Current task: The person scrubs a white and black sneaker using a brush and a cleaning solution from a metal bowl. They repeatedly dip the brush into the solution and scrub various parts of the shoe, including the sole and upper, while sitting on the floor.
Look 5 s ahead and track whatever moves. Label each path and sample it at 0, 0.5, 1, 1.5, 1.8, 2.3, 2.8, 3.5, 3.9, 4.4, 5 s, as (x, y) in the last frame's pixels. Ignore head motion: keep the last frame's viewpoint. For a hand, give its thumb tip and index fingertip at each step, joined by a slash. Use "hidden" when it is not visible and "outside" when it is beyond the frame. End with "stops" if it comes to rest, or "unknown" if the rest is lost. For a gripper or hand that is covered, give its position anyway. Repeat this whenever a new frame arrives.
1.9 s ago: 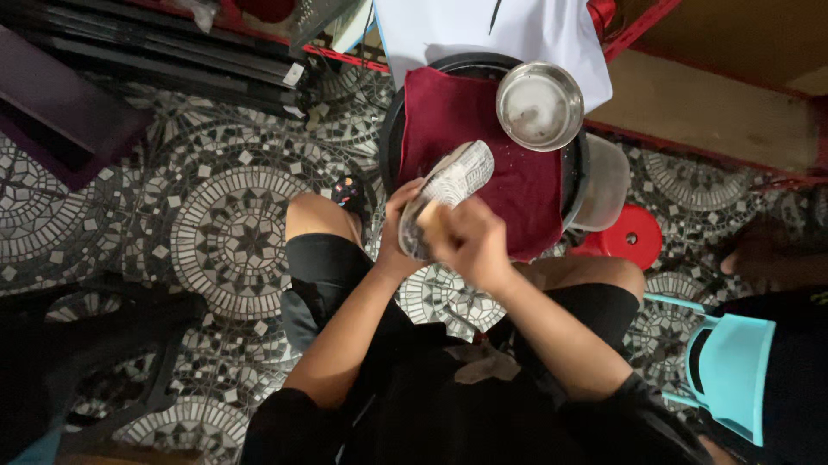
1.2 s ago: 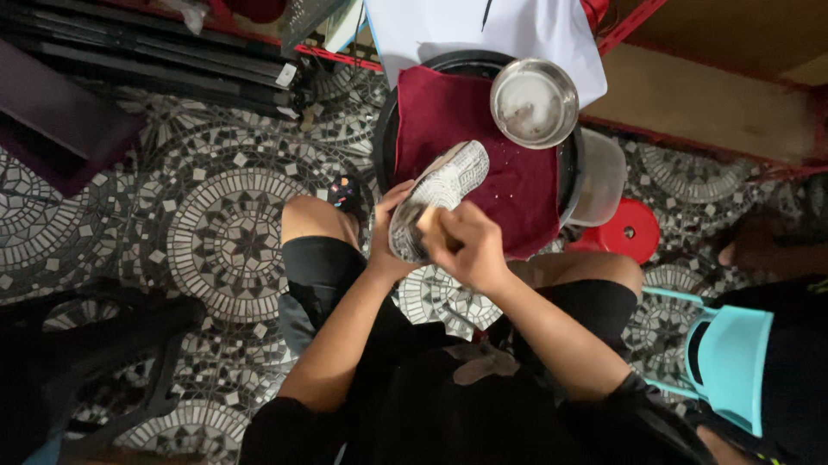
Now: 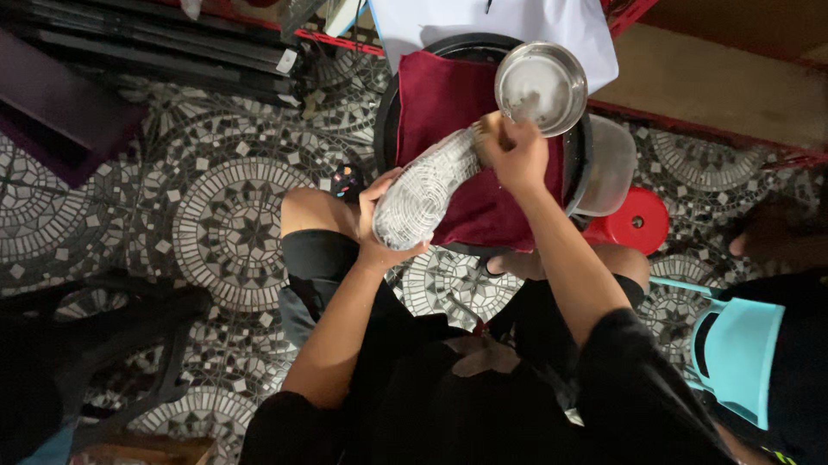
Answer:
white and black sneaker: (428, 187) (437, 182) (432, 187) (435, 188) (435, 188) (435, 188) (433, 188) (450, 177) (452, 176) (454, 180) (442, 174)
wooden scrub brush: (489, 136) (374, 245) (487, 147) (443, 174) (490, 147) (488, 143) (439, 189) (422, 221) (441, 215) (487, 171) (494, 141)
left hand: (435, 230)/(394, 181) (401, 216)/(402, 185) (435, 234)/(393, 180) (438, 223)/(398, 180) (439, 231)/(400, 186) (440, 231)/(399, 183) (440, 234)/(396, 180) (452, 207)/(419, 163) (462, 217)/(420, 163) (463, 218)/(423, 166) (449, 219)/(401, 167)
right hand: (484, 141)/(500, 131) (376, 265)/(386, 252) (483, 151)/(498, 140) (437, 179)/(451, 178) (480, 154)/(497, 135) (483, 150)/(494, 133) (449, 187)/(438, 176) (432, 207)/(412, 199) (456, 208)/(442, 200) (488, 179)/(491, 158) (492, 151)/(503, 131)

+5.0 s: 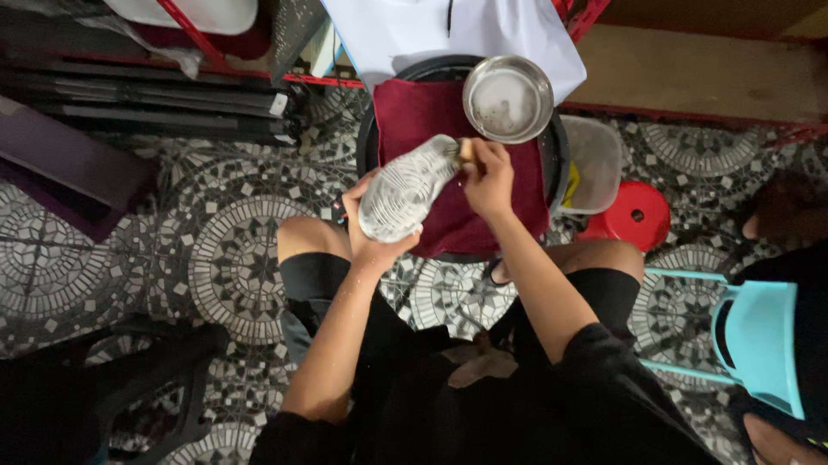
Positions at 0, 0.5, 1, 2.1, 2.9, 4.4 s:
white and black sneaker: (409, 187) (405, 183) (390, 186) (429, 181) (420, 179) (416, 178)
wooden scrub brush: (464, 152) (452, 166) (471, 159) (519, 193) (525, 200) (525, 200)
left hand: (421, 228)/(370, 186) (421, 213)/(378, 178) (394, 218)/(361, 195) (383, 169)/(377, 191) (432, 173)/(432, 178) (442, 200)/(434, 202)
right hand: (463, 162)/(470, 141) (449, 172)/(456, 158) (467, 170)/(478, 153) (495, 208)/(504, 180) (451, 222)/(453, 240) (455, 226)/(474, 211)

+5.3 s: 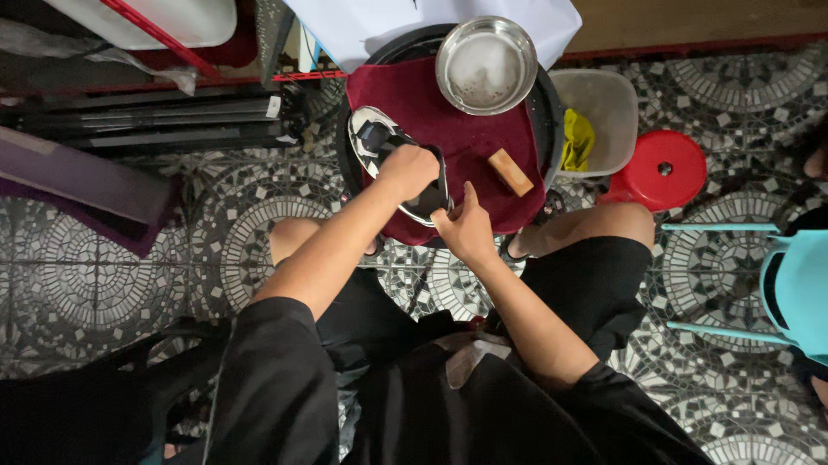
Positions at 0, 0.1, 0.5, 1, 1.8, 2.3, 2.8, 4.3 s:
white and black sneaker: (400, 165) (401, 165) (401, 165) (407, 176) (402, 166) (402, 166) (402, 166) (419, 147)
wooden scrub brush: (510, 173) (510, 173) (510, 173) (510, 173) (510, 173) (510, 173) (510, 173) (542, 161)
grey insole: hidden hidden (425, 198) (396, 166) (341, 19) (379, 53) stops
left hand: (426, 163)/(420, 177) (423, 169)/(419, 179) (412, 185)/(421, 184) (372, 142)/(393, 139) (305, 27)/(315, 30) (361, 68)/(349, 67) (331, 80)/(332, 81) (432, 247)/(431, 246)
right hand: (436, 212)/(465, 188) (435, 212)/(464, 186) (434, 210)/(464, 187) (435, 211)/(460, 190) (592, 194)/(598, 177) (591, 184)/(597, 166) (579, 187)/(583, 173) (540, 168)/(542, 164)

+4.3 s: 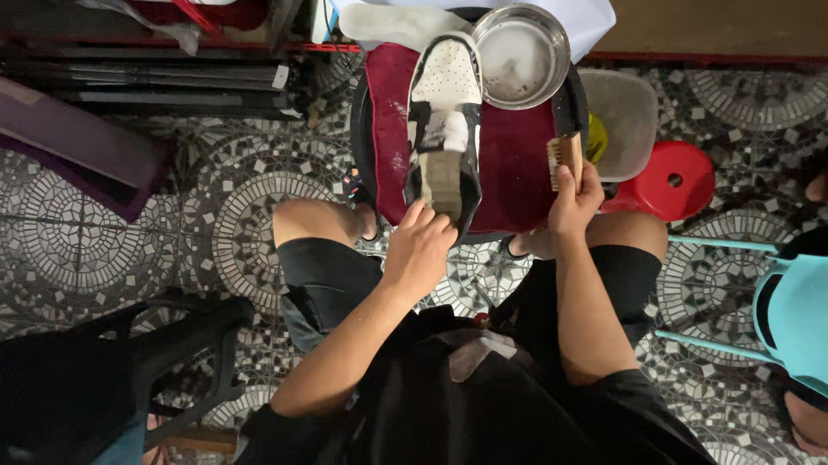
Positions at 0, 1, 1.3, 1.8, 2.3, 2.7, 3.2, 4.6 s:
white and black sneaker: (444, 136) (433, 164) (429, 162) (437, 165) (436, 166) (430, 167) (424, 159) (425, 157)
wooden scrub brush: (565, 161) (567, 162) (570, 164) (490, 203) (471, 195) (483, 157) (493, 147) (530, 108)
left hand: (447, 241)/(446, 240) (456, 242)/(448, 230) (430, 169)/(386, 143) (420, 105)/(414, 115) (423, 100)/(420, 108) (436, 161)/(396, 144) (406, 167)/(394, 148) (421, 115)/(409, 108)
right hand: (563, 168)/(564, 164) (575, 170)/(570, 156) (579, 172)/(573, 162) (507, 203)/(473, 205) (482, 197)/(454, 189) (443, 182)/(478, 167) (455, 169)/(475, 163) (549, 111)/(527, 128)

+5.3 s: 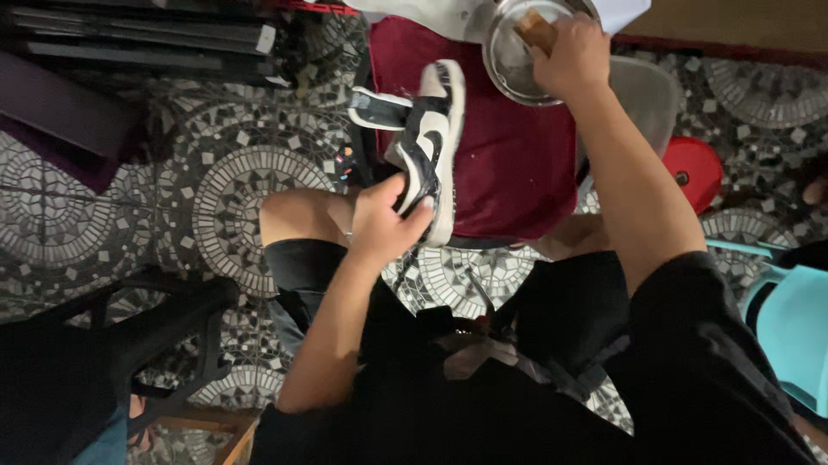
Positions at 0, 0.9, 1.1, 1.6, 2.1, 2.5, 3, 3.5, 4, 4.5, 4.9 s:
white and black sneaker: (424, 149) (447, 162) (444, 161) (444, 160) (454, 161) (451, 168) (451, 171) (454, 163) (445, 173) (443, 172) (439, 177)
wooden scrub brush: (536, 32) (460, 137) (436, 180) (439, 161) (468, 124) (468, 126) (473, 130) (434, 225) (460, 135) (454, 175) (471, 152)
left hand: (427, 202)/(409, 206) (417, 184)/(434, 195) (414, 182)/(428, 203) (415, 181)/(430, 197) (420, 182)/(439, 191) (417, 184)/(435, 199) (416, 185)/(431, 202) (418, 180)/(429, 208) (420, 182)/(423, 204) (417, 178)/(437, 195) (415, 176)/(436, 199)
right hand: (534, 48)/(556, 37) (460, 152)/(466, 119) (444, 201)/(444, 176) (442, 179)/(452, 172) (466, 142)/(474, 128) (468, 137)/(476, 136) (473, 151)/(479, 142) (437, 240)/(437, 217) (462, 153)/(468, 128) (452, 197)/(466, 188) (463, 170)/(476, 154)

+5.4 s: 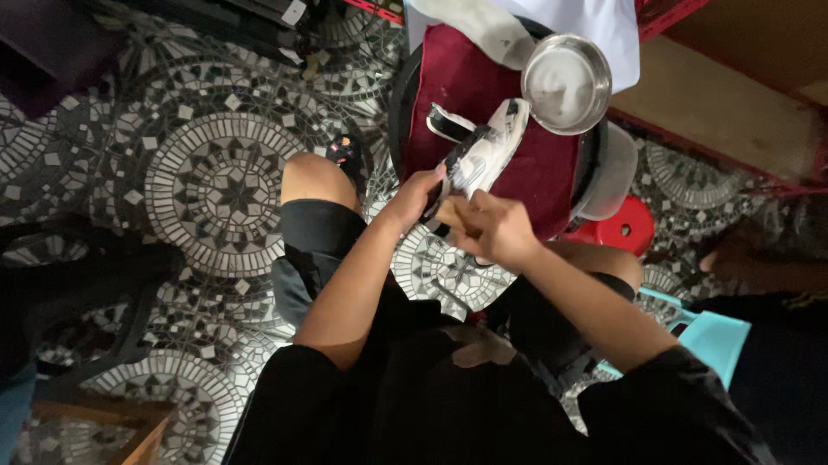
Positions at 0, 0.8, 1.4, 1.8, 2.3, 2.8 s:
white and black sneaker: (477, 161) (466, 169) (460, 181) (472, 174) stops
wooden scrub brush: (452, 214) (470, 180) (483, 155) (459, 171) (495, 131) (471, 183)
left hand: (454, 169)/(465, 189) (456, 171)/(456, 186) (409, 136)/(446, 201) (422, 157)/(444, 169) (437, 185)/(435, 182) (417, 165)/(438, 179)
right hand: (453, 229)/(457, 213) (467, 196)/(473, 176) (475, 169)/(492, 145) (461, 188)/(463, 165) (488, 145)/(503, 123) (468, 192)/(478, 184)

